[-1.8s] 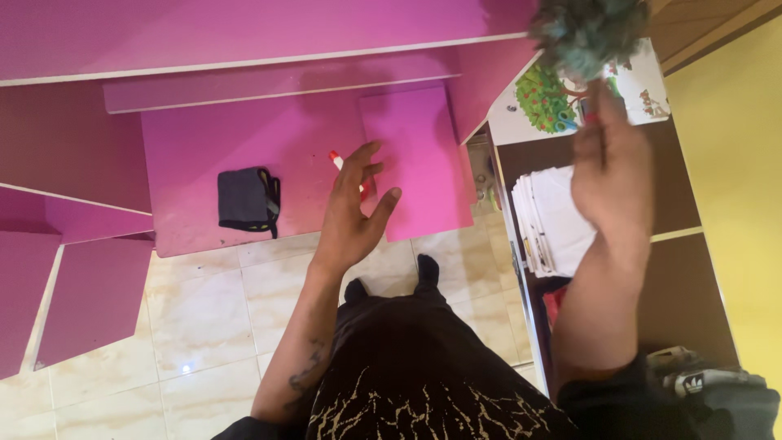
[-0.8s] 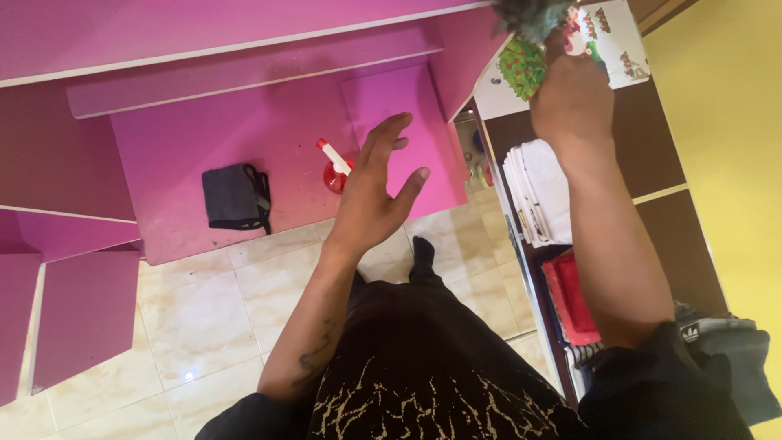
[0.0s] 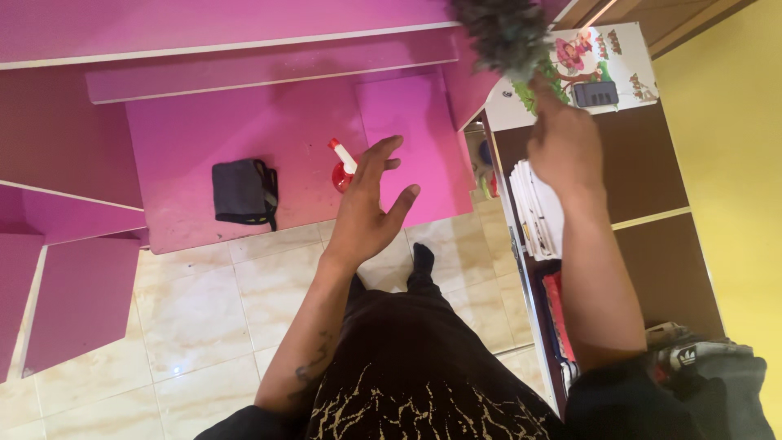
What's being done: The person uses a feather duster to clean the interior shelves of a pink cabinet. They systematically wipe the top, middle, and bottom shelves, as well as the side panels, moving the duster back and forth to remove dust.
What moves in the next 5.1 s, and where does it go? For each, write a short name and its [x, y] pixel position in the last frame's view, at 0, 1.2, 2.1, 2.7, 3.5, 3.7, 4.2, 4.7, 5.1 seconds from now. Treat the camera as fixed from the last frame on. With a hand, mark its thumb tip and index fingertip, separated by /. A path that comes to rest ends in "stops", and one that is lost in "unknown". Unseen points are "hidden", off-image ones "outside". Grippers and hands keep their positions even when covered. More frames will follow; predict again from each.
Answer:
dark feather duster: [503, 34] [451, 31] [339, 17] outside outside outside [89, 150] [49, 51] outside
left hand: [417, 190]/[399, 139] [353, 200]/[324, 154] [330, 195]/[288, 154] [318, 195]/[271, 167] [291, 207]/[242, 188] [276, 211]/[224, 190] [216, 252]/[158, 233] [154, 286]/[84, 269] [84, 300]/[11, 285]
right hand: [542, 126]/[537, 71] [532, 124]/[512, 86] [471, 99]/[441, 64] [445, 50]/[411, 7] [391, 26]/outside [361, 56]/[311, 13] [278, 121]/[268, 118] [216, 101]/[157, 65] [150, 155]/[109, 137]

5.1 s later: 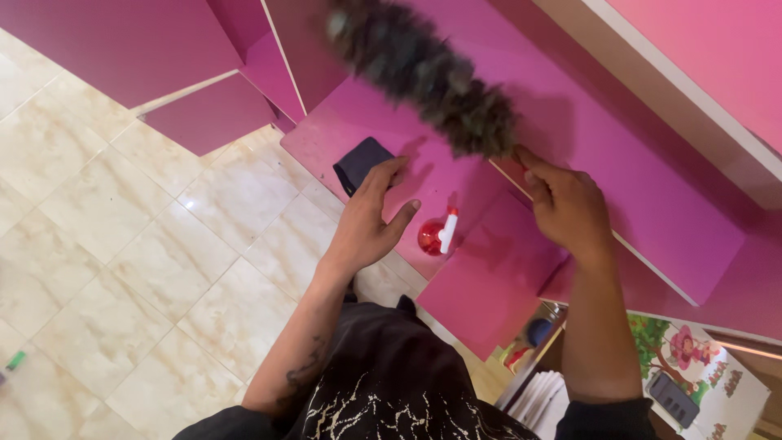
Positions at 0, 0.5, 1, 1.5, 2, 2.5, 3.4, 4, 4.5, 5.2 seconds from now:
dark feather duster: [430, 81] [500, 28] [444, 12] [459, 3] [473, 9] [458, 25] [348, 56] [500, 60] [402, 46] [443, 52]
left hand: [418, 205]/[403, 158] [366, 169]/[353, 118] [349, 157]/[337, 106] [351, 155]/[340, 106] [354, 154]/[345, 104] [350, 155]/[342, 107] [360, 162]/[355, 113] [369, 170]/[364, 117] stops
right hand: [533, 176]/[523, 145] [527, 127]/[533, 85] [512, 118]/[505, 77] [488, 101]/[489, 60] [499, 93]/[502, 60] [510, 130]/[505, 90] [452, 169]/[441, 146] [516, 157]/[521, 125] [465, 166]/[465, 132] [471, 175]/[478, 134]

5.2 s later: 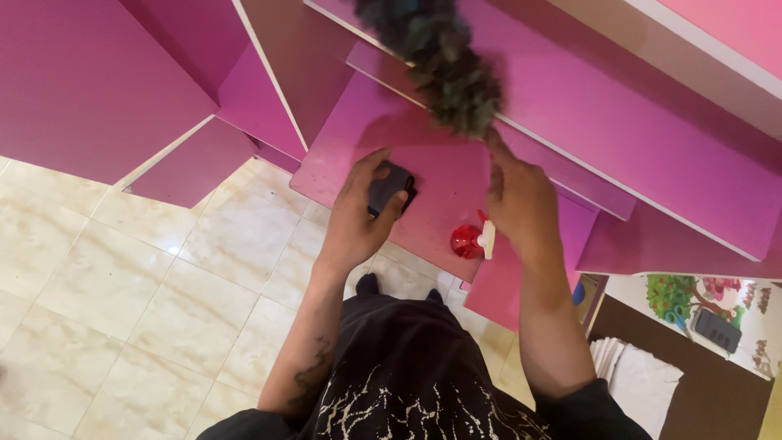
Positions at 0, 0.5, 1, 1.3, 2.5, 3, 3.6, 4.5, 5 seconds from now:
dark feather duster: [437, 61] [524, 79] [511, 106] [521, 135] [765, 211] outside [508, 72] outside outside
left hand: [404, 198]/[386, 149] [420, 204]/[400, 160] [489, 221]/[472, 177] [541, 228]/[531, 185] [668, 256]/[683, 210] [654, 251]/[670, 205] [508, 186]/[502, 138] [289, 140]/[250, 94] [312, 118]/[272, 70]
right hand: [497, 172]/[492, 131] [568, 187]/[568, 152] [574, 215]/[568, 173] [614, 247]/[604, 214] outside [765, 346]/outside [557, 196]/[554, 169] [343, 85]/[349, 43] [411, 109]/[415, 77]

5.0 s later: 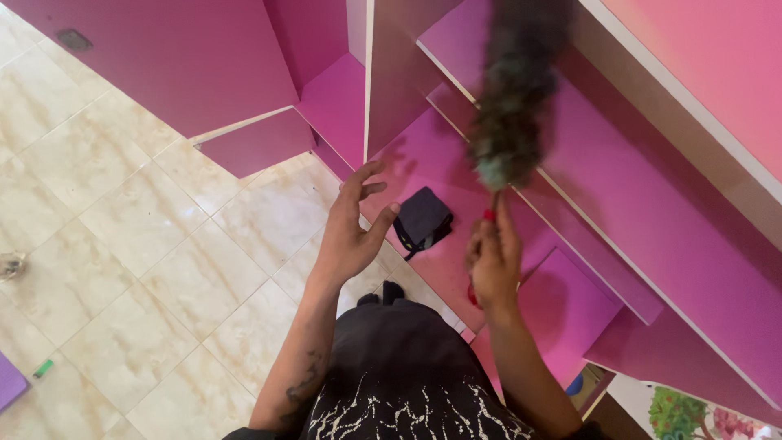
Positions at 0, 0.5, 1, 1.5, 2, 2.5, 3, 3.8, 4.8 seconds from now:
dark feather duster: [516, 95] [458, 67] [456, 50] [414, 40] [448, 64] [503, 115] [593, 102] [530, 87] [435, 67]
left hand: [397, 209]/[376, 162] [357, 186]/[341, 139] [317, 161]/[313, 115] [322, 163]/[321, 121] [373, 186]/[375, 143] [407, 186]/[402, 140] [421, 183]/[415, 141] [413, 181]/[399, 140] [341, 175]/[323, 139]
right hand: [488, 219]/[501, 189] [428, 185]/[444, 146] [417, 117]/[437, 94] [372, 100]/[402, 71] [414, 124]/[435, 100] [474, 209]/[493, 178] [618, 185]/[617, 150] [567, 196]/[568, 160] [401, 187]/[392, 184]

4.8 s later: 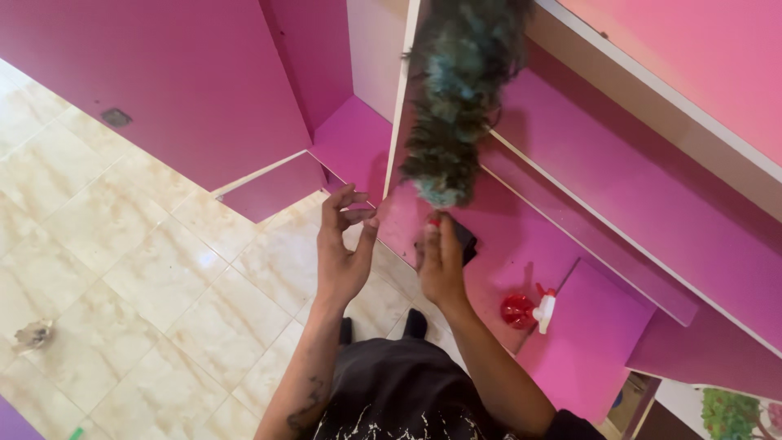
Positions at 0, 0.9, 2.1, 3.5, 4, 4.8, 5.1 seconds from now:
dark feather duster: [457, 103] [572, 73] [612, 140] [721, 163] [596, 141] [670, 208] [772, 281]
left hand: [374, 219]/[353, 186] [434, 201]/[424, 157] [453, 219]/[448, 180] [450, 216]/[447, 178] [453, 220]/[453, 183] [544, 255]/[559, 212] [536, 260]/[548, 216]
right hand: [434, 224]/[422, 220] [518, 167]/[562, 119] [595, 219]/[612, 175] [755, 235]/[754, 219] [676, 242]/[675, 223] [683, 291]/[681, 277] [723, 328]/[719, 314]

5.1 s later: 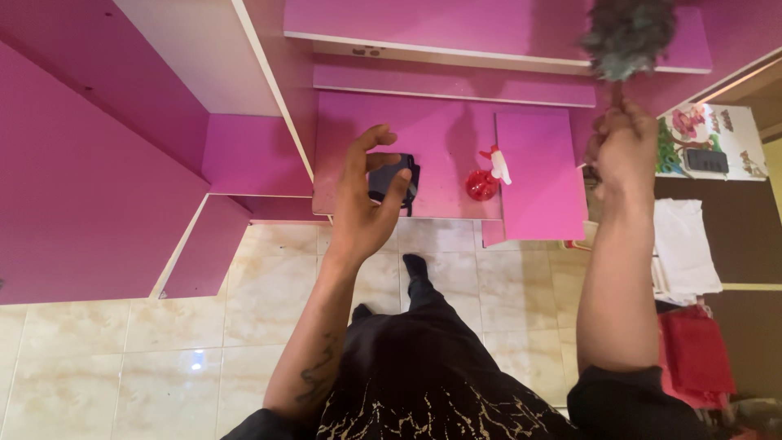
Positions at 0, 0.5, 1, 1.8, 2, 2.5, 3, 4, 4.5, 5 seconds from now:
dark feather duster: [626, 39] [485, 40] [635, 32] [763, 43] outside outside outside [628, 45] [510, 54] [423, 49]
left hand: [405, 177]/[385, 130] [426, 185]/[413, 143] [458, 178]/[443, 130] [592, 181]/[586, 129] [605, 181]/[603, 128] [604, 177]/[603, 130] [603, 189]/[599, 143] [538, 189]/[519, 151] [487, 199]/[459, 160] [383, 222]/[351, 195]
right hand: [610, 112]/[603, 100] [515, 116]/[507, 81] [613, 109]/[606, 77] [756, 131]/[743, 100] [772, 143]/[763, 110] outside outside [681, 135]/[669, 103] [578, 133]/[560, 100] [494, 116]/[477, 80]

